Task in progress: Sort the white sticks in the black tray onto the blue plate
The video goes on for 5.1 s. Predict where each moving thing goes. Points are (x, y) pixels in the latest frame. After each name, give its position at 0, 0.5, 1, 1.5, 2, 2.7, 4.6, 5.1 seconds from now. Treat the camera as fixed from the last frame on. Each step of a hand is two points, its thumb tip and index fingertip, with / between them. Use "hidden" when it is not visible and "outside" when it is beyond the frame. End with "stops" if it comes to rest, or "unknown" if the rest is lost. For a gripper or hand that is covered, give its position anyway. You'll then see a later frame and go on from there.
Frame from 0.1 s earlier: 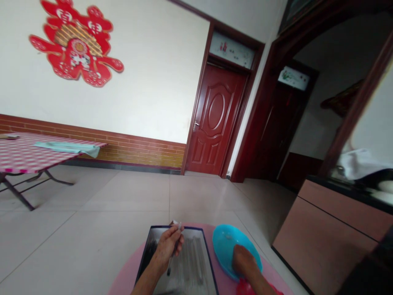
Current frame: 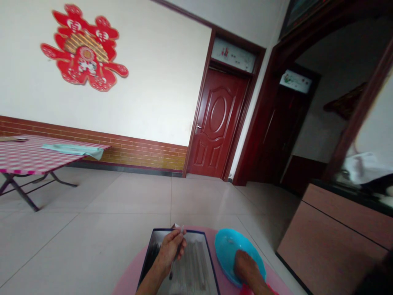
clear pen with black refill: (176, 253) (178, 245) (185, 242) (182, 242) (185, 247) (187, 248) hidden hidden
small clear pen cap: hidden (208, 233) (193, 237) (191, 238) (195, 243) (193, 243) hidden hidden
left hand: (187, 232)/(186, 234) (189, 235)/(189, 228) (190, 237)/(193, 233) (189, 236)/(192, 232) (190, 250)/(197, 250) (192, 246)/(189, 259) outside outside
right hand: (237, 264)/(239, 261) (210, 232)/(208, 228) (196, 239)/(195, 233) (198, 241)/(197, 235) (198, 242)/(198, 237) (195, 242)/(192, 237) (200, 234)/(195, 235) (186, 253)/(182, 250)

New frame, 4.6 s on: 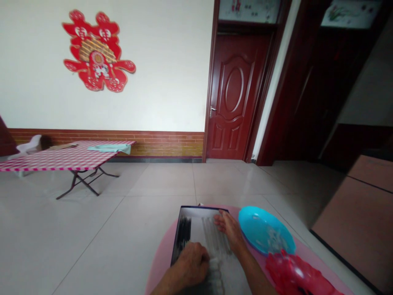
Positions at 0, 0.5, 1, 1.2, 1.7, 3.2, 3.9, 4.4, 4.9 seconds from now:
clear pen barrel: hidden hidden hidden hidden (202, 225) (185, 206) (189, 207) (196, 209) (199, 210)
black pen refill: hidden hidden hidden hidden hidden (198, 226) (203, 214) (217, 198) (213, 205)
left hand: (203, 261)/(209, 268) (203, 263)/(205, 265) (199, 218)/(200, 219) (200, 225)/(200, 225) (200, 218)/(199, 224) (186, 204)/(185, 198) (189, 203)/(189, 198) (198, 208)/(199, 201) (201, 211)/(205, 206)
right hand: (223, 211)/(218, 211) (211, 225)/(208, 223) (208, 236)/(207, 231) (208, 238)/(206, 234) (207, 230)/(205, 230) (202, 230)/(201, 229) (207, 219)/(203, 217) (211, 207)/(215, 196) (223, 201)/(218, 202)

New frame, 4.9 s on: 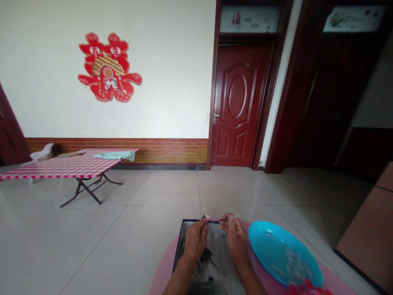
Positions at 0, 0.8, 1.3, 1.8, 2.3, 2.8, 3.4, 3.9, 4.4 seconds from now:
clear pen barrel: (203, 225) (206, 229) (200, 229) (200, 227) (199, 227) (204, 228) (206, 230) (205, 230) (212, 230)
small clear pen cap: hidden hidden hidden hidden hidden hidden hidden (222, 218) (217, 225)
left hand: (205, 226)/(209, 221) (210, 227)/(215, 219) (200, 222)/(203, 215) (199, 223)/(203, 215) (199, 222)/(202, 215) (206, 225)/(209, 221) (209, 230)/(213, 226) (210, 228)/(214, 224) (212, 230)/(217, 223)
right hand: (230, 216)/(225, 216) (218, 223)/(212, 220) (209, 256)/(205, 251) (205, 242)/(202, 246) (225, 241)/(221, 237) (225, 230)/(221, 227) (280, 267)/(280, 266) (224, 214)/(222, 214) (220, 221)/(216, 221)

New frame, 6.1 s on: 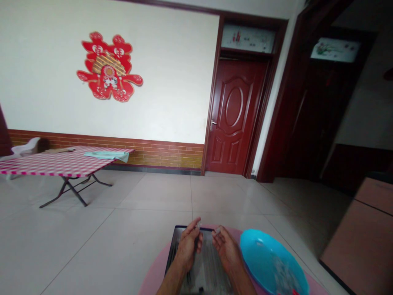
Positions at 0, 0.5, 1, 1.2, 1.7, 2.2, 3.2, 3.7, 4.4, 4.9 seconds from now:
clear pen barrel: (196, 238) (196, 239) (193, 244) (193, 245) (193, 244) (193, 243) (204, 239) (204, 242) (204, 239) (207, 242)
small black pen tip: (201, 289) (201, 289) (201, 289) (201, 289) hidden hidden (211, 236) (210, 239) (209, 236) (211, 240)
left hand: (201, 226)/(201, 218) (202, 229)/(200, 222) (199, 225)/(197, 220) (198, 224)/(196, 219) (197, 224)/(196, 219) (198, 224)/(196, 218) (207, 240)/(214, 234) (205, 244)/(210, 243) stops

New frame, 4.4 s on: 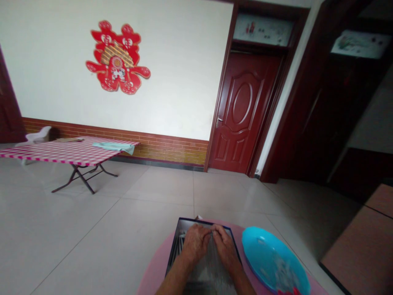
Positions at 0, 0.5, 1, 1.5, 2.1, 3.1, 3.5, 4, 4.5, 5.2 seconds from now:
clear pen barrel: (207, 233) (209, 236) (209, 236) (209, 236) (210, 236) (195, 233) (206, 233) (206, 237) (207, 231) (209, 230)
left hand: (208, 236)/(213, 235) (208, 236)/(212, 236) (209, 237)/(213, 235) (209, 237)/(213, 237) (208, 238)/(213, 237) (200, 223)/(198, 216) (212, 233)/(212, 233) (212, 236)/(213, 234) (209, 232)/(215, 225) (209, 233)/(216, 225)
right hand: (214, 231)/(211, 230) (217, 229)/(213, 233) (214, 229)/(213, 239) (215, 230)/(213, 241) (216, 228)/(212, 245) (201, 230)/(196, 254) (275, 284)/(268, 285) unknown

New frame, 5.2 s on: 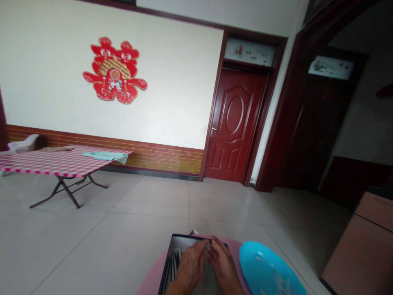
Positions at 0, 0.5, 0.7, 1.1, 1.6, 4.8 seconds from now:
clear pen barrel: (204, 247) (202, 248) (202, 247) (193, 254) (194, 251) (203, 251)
small dark pen plug: (211, 242) (208, 243) (208, 242) (216, 241) (248, 263) hidden
left hand: (204, 251)/(211, 241) (203, 250)/(208, 241) (204, 250)/(209, 242) (201, 234)/(203, 234) (199, 238)/(197, 228) (208, 249)/(209, 258)
right hand: (212, 241)/(210, 238) (210, 243)/(206, 237) (210, 243)/(207, 238) (217, 240)/(217, 239) (249, 267)/(247, 275) (211, 235)/(204, 236)

